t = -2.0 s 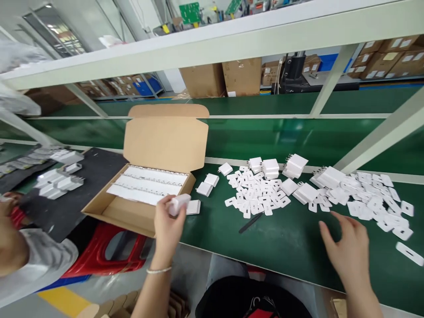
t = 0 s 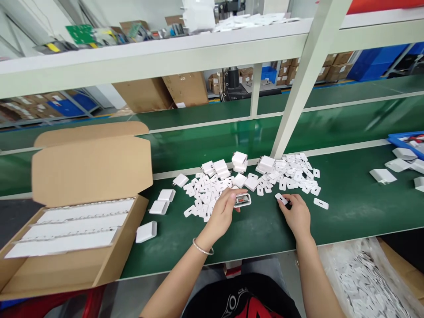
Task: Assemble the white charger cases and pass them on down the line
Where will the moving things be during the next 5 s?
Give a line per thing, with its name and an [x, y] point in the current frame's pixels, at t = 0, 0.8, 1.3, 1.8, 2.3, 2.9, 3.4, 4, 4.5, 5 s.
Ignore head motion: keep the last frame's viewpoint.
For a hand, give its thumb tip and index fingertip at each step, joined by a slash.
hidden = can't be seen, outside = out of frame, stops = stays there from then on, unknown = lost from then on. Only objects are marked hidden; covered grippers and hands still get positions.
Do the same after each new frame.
white charger case: [242, 200] [228, 216] [221, 211] [227, 224] [230, 227] [227, 226] [228, 229] [229, 228] stops
white slotted end cap: [281, 199] [230, 216] [223, 216] [228, 229] [231, 230] [227, 228] [229, 232] [230, 230] [232, 227] [263, 191]
left hand: [235, 192]/[247, 192] [227, 212]/[235, 214] [220, 215]/[223, 203] [226, 225]/[234, 220] [224, 226]/[234, 220] [219, 225]/[231, 221] [224, 230]/[233, 224] [223, 231]/[232, 222] [218, 230]/[231, 224] [216, 227]/[228, 223]
right hand: [279, 197]/[280, 198] [234, 217]/[225, 209] [227, 207]/[221, 204] [235, 219]/[230, 218] [236, 220]/[231, 220] [234, 224]/[228, 216] [235, 224]/[227, 221] [237, 221]/[226, 219] [231, 225]/[224, 222] [256, 198]/[257, 192]

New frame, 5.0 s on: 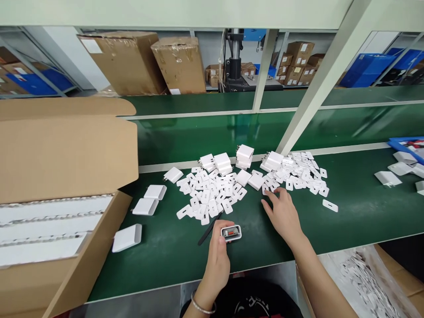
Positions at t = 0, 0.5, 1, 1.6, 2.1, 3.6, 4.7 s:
white slotted end cap: hidden [255, 213] [232, 234] [234, 235] [235, 239] stops
left hand: [219, 233]/[232, 227] [220, 233]/[234, 228] [222, 233]/[235, 229] [226, 234]/[237, 225] [230, 236]/[240, 227] stops
right hand: [263, 199]/[263, 192] [259, 217]/[257, 213] [240, 238]/[233, 229] [240, 225]/[230, 225] [239, 228]/[231, 224] [237, 235]/[232, 226] [241, 232]/[234, 227]

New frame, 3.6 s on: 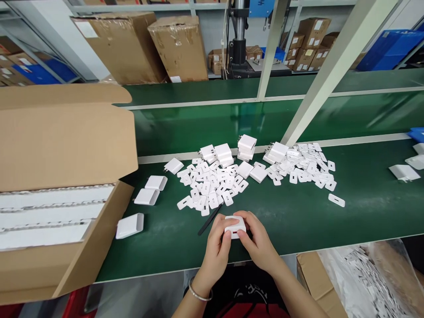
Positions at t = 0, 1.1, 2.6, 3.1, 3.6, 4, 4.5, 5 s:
white charger case: [235, 225] [236, 226] [236, 223] [51, 240] [67, 241] [69, 242] [77, 226] hidden
left hand: [229, 229]/[238, 224] [227, 229]/[239, 222] [227, 227]/[232, 210] [70, 241]/[51, 238] [73, 247]/[70, 235] [71, 253]/[73, 239] [76, 234]/[71, 211] [130, 218]/[132, 200]
right hand: [237, 228]/[232, 218] [241, 224]/[235, 219] [245, 228]/[239, 208] [246, 214]/[240, 202] [243, 213]/[239, 206] [241, 213]/[239, 205] [239, 214]/[238, 206] [288, 196]/[296, 183]

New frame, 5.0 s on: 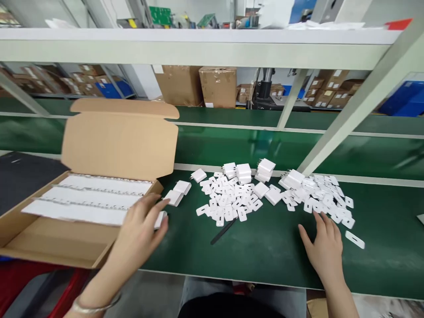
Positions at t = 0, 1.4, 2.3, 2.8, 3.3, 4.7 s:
white charger case: [243, 170] [267, 237] [255, 257] [258, 268] [256, 255] [250, 255]
white slotted end cap: hidden [306, 242] [306, 255] [259, 268] [256, 261] [250, 262]
white charger case: [244, 179] [268, 245] [265, 234] stops
left hand: [165, 214]/[171, 199] [264, 242]/[277, 233] [254, 262]/[260, 251] [253, 261]/[264, 260] [248, 256]/[261, 248] [243, 251]/[257, 250]
right hand: [301, 224]/[309, 213] [304, 241]/[304, 242] [305, 256]/[303, 251] [262, 273]/[259, 250] [264, 254]/[255, 247] [254, 256]/[251, 247]

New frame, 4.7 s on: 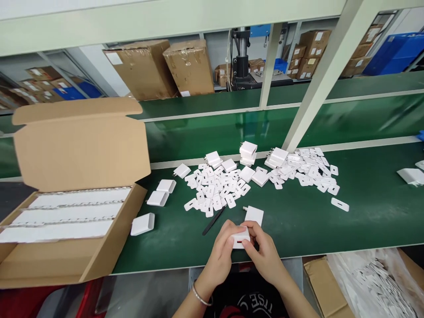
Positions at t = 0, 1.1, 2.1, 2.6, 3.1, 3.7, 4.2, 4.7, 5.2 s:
white charger case: [240, 237] [243, 235] outside hidden hidden hidden hidden hidden hidden
white charger case: [254, 216] [254, 216] [254, 216] [254, 216] [254, 216] [255, 224] [244, 243] [239, 244] [237, 242]
white slotted end cap: hidden hidden hidden hidden hidden [276, 215] [289, 212] [246, 244] [237, 244]
left hand: [232, 235]/[246, 231] [224, 231]/[238, 217] outside unknown

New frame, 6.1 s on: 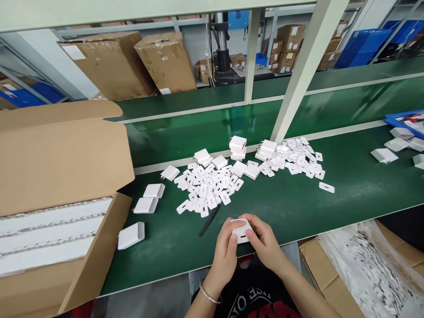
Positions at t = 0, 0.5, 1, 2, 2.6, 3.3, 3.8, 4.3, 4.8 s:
white charger case: [241, 230] [239, 230] [173, 232] outside outside outside outside outside hidden
white charger case: [202, 155] [202, 155] [202, 155] [202, 155] [202, 155] [234, 198] [235, 207] [222, 226] [235, 230]
white charger case: [205, 162] [205, 162] [205, 162] [205, 162] [205, 162] [240, 199] [241, 208] stops
white slotted end cap: hidden hidden hidden hidden hidden [268, 170] [260, 173] [269, 201] [273, 241]
left hand: [235, 233]/[244, 226] [229, 233]/[240, 226] [169, 237]/[155, 228] outside [200, 167]/[196, 149] [233, 203]/[243, 189] [238, 215]/[244, 190] [226, 230]/[230, 209] [237, 237]/[241, 218]
right hand: [244, 228]/[238, 221] [237, 239]/[237, 221] [238, 232]/[243, 201] [248, 210]/[248, 202] [251, 187]/[252, 170] [272, 175]/[269, 168] [265, 177]/[261, 170] [269, 215]/[269, 205] [284, 243]/[276, 242]

